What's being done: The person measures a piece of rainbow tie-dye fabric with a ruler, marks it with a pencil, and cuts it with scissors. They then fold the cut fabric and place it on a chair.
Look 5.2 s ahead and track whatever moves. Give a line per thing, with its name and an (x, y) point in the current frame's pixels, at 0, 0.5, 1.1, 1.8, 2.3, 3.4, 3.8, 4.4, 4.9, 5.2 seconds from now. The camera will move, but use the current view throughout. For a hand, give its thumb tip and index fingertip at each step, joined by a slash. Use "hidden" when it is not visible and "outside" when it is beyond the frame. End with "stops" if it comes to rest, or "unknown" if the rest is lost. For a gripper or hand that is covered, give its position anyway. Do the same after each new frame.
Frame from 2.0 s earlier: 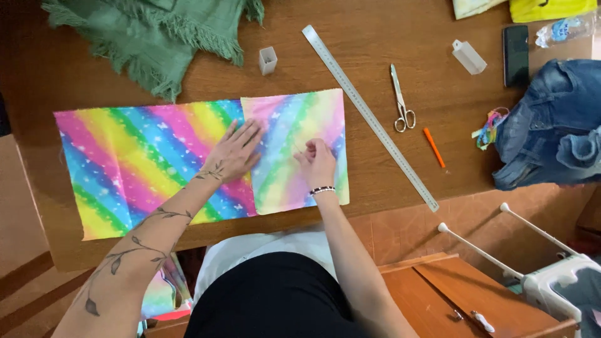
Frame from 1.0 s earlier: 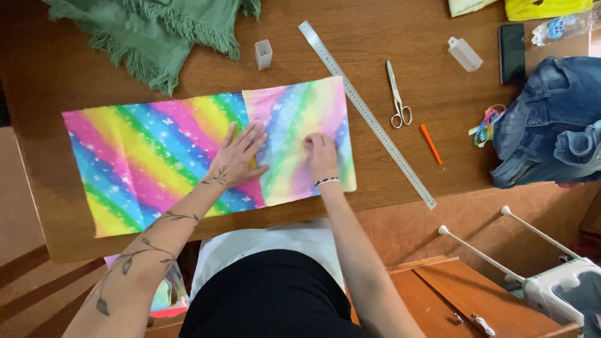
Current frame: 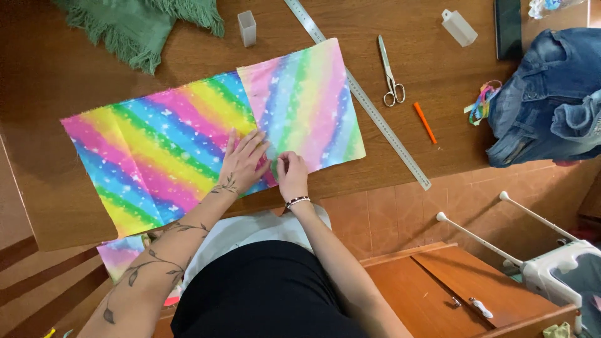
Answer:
bright rainbow tie-dye fabric: (167, 150) (169, 156) (170, 158) (170, 160) (169, 161) (172, 162) (170, 156) (173, 163) (174, 160) (176, 158)
left hand: (270, 159)/(269, 142) (272, 158)/(271, 153) (271, 155)/(269, 153) (271, 158)/(270, 153) (271, 164)/(271, 156) (251, 99)/(252, 94) (250, 99)/(250, 91) (250, 108)/(251, 107) (250, 112)/(246, 84) (252, 38)/(240, 10)
right hand: (278, 160)/(279, 159) (275, 164)/(277, 162) (276, 164)/(276, 164) (274, 162)/(276, 161) (274, 160)/(275, 160) (253, 102)/(260, 100) (254, 106)/(260, 104) (251, 107)/(260, 117) (270, 78)/(278, 80) (256, 23)/(255, 14)

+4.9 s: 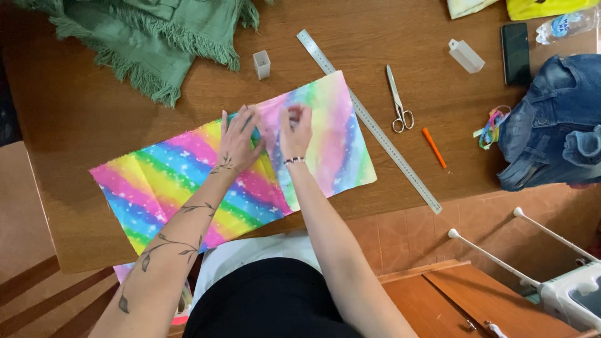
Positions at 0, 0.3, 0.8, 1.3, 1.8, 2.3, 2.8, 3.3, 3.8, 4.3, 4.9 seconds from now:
bright rainbow tie-dye fabric: (191, 188) (192, 186) (192, 186) (192, 186) (192, 186) (192, 186) (195, 191) (199, 191) (201, 194) stops
clear plastic pin container: (262, 65) (262, 65) (264, 87) (266, 95) (257, 84) (251, 78) stops
left hand: (263, 139)/(260, 114) (266, 72)/(255, 48) (274, 93)/(284, 91) (277, 101)/(281, 85) (266, 89)/(263, 69) (261, 95)/(242, 67) (323, 197)/(326, 190) (348, 213)/(342, 192) (346, 209)/(337, 190) (346, 205)/(337, 187) (334, 209)/(333, 197)
right hand: (282, 108)/(290, 110) (270, 60)/(269, 51) (279, 92)/(283, 89) (285, 93)/(285, 91) (305, 117)/(306, 116) (337, 158)/(344, 162) (345, 165)/(344, 161) (347, 182)/(346, 180) (348, 185)/(346, 182) (344, 183)/(342, 182) (346, 182)/(350, 172)

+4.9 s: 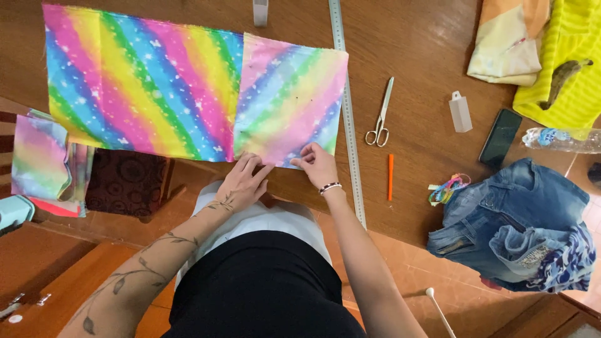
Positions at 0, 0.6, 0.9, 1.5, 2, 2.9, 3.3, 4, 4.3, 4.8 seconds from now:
pale rainbow fabric piece: (289, 101) (289, 106) (289, 110) (290, 117) (291, 117) (295, 116) (294, 117) (292, 117) (291, 114) (286, 121)
left hand: (267, 179)/(271, 166) (279, 162)/(286, 137) (272, 171)/(281, 144) (296, 95)/(291, 74) (295, 98)/(295, 76) (305, 102)/(303, 71) (301, 103)/(298, 74) (288, 107)/(290, 77) (278, 97)/(278, 78) (276, 14)/outside
right hand: (291, 162)/(301, 155) (308, 111)/(307, 102) (307, 117)/(310, 111) (309, 78)/(310, 76) (310, 79)/(309, 77) (308, 76)/(306, 74) (310, 77)/(309, 74) (320, 78)/(324, 71) (292, 122)/(294, 110) (286, 117)/(285, 113)

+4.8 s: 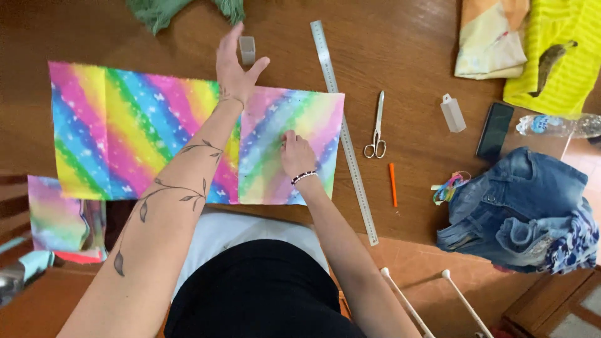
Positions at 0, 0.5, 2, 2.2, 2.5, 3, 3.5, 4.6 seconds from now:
metal scissors: (377, 130) (377, 130) (369, 149) (333, 180) (251, 234) (234, 234) (234, 230) (234, 219)
clear plastic pin container: (247, 51) (309, 105) (411, 147) stops
left hand: (265, 57)/(242, 23) (324, 115)/(330, 97) (221, 177)/(223, 166) (226, 185)/(227, 169) (222, 184)/(222, 165) (223, 202)/(226, 191) (226, 207)/(224, 198) (223, 202)/(221, 201)
right hand: (287, 145)/(285, 140) (327, 107)/(327, 102) (364, 169)/(375, 167) (312, 190)/(328, 201) (238, 248)/(250, 251) (223, 247)/(231, 255) (223, 239)/(231, 249) (223, 229)/(229, 239)

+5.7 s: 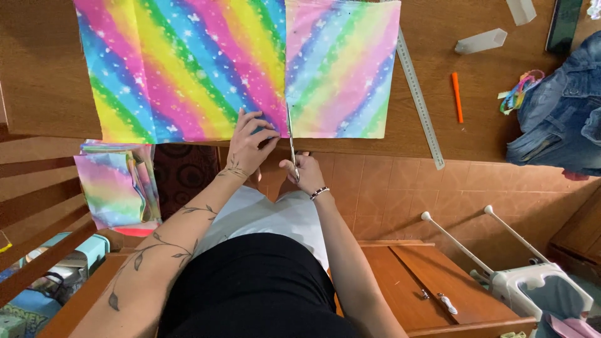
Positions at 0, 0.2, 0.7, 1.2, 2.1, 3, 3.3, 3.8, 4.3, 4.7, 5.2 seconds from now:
metal scissors: (292, 144) (292, 137) (292, 128) (291, 120) (289, 99) (290, 82) (291, 80) (290, 72) (289, 61) (289, 53) (287, 42)
left hand: (278, 136)/(276, 136) (278, 136)/(277, 137) (278, 137)/(277, 136) (275, 138)/(274, 135) (269, 99)/(269, 52) (266, 108)/(267, 55) (267, 109)/(267, 55) (265, 109)/(266, 54) (265, 106)/(266, 52) (261, 87)/(264, 29) (255, 77)/(265, 29)
right hand: (278, 159)/(292, 177) (278, 149)/(289, 170) (276, 143)/(286, 161) (275, 134)/(285, 152) (276, 109)/(289, 136) (277, 87)/(284, 112) (276, 88)/(285, 112) (271, 79)/(284, 104) (271, 66)/(284, 93) (271, 59)/(283, 86) (267, 53)/(282, 80)

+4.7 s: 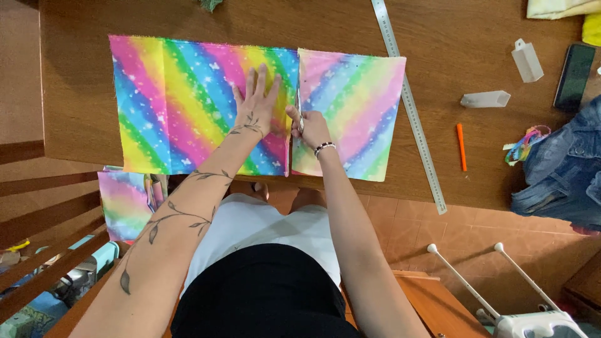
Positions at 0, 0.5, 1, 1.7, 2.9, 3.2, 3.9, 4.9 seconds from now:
bright rainbow tie-dye fabric: (207, 108) (206, 108) (206, 110) (181, 96) (175, 104) (175, 104) (175, 104) (163, 92)
pale rainbow fabric piece: (347, 115) (347, 115) (347, 115) (347, 115) (329, 139) (203, 184) (99, 236) (73, 227)
metal scissors: (300, 101) (299, 92) (299, 82) (371, 91) (418, 100) stops
left hand: (272, 128)/(278, 78) (267, 119)/(279, 78) (270, 125)/(279, 79) (296, 117)/(293, 82) (275, 144)/(265, 142) (159, 217)/(154, 216) (93, 260)/(89, 260) (140, 157)/(124, 150)
right hand: (283, 107)/(292, 130) (280, 101)/(292, 124) (281, 91)/(289, 113) (356, 117)/(358, 114) (374, 132)/(380, 137) (266, 171)/(247, 127) (92, 197)/(96, 177) (202, 138)/(198, 112)

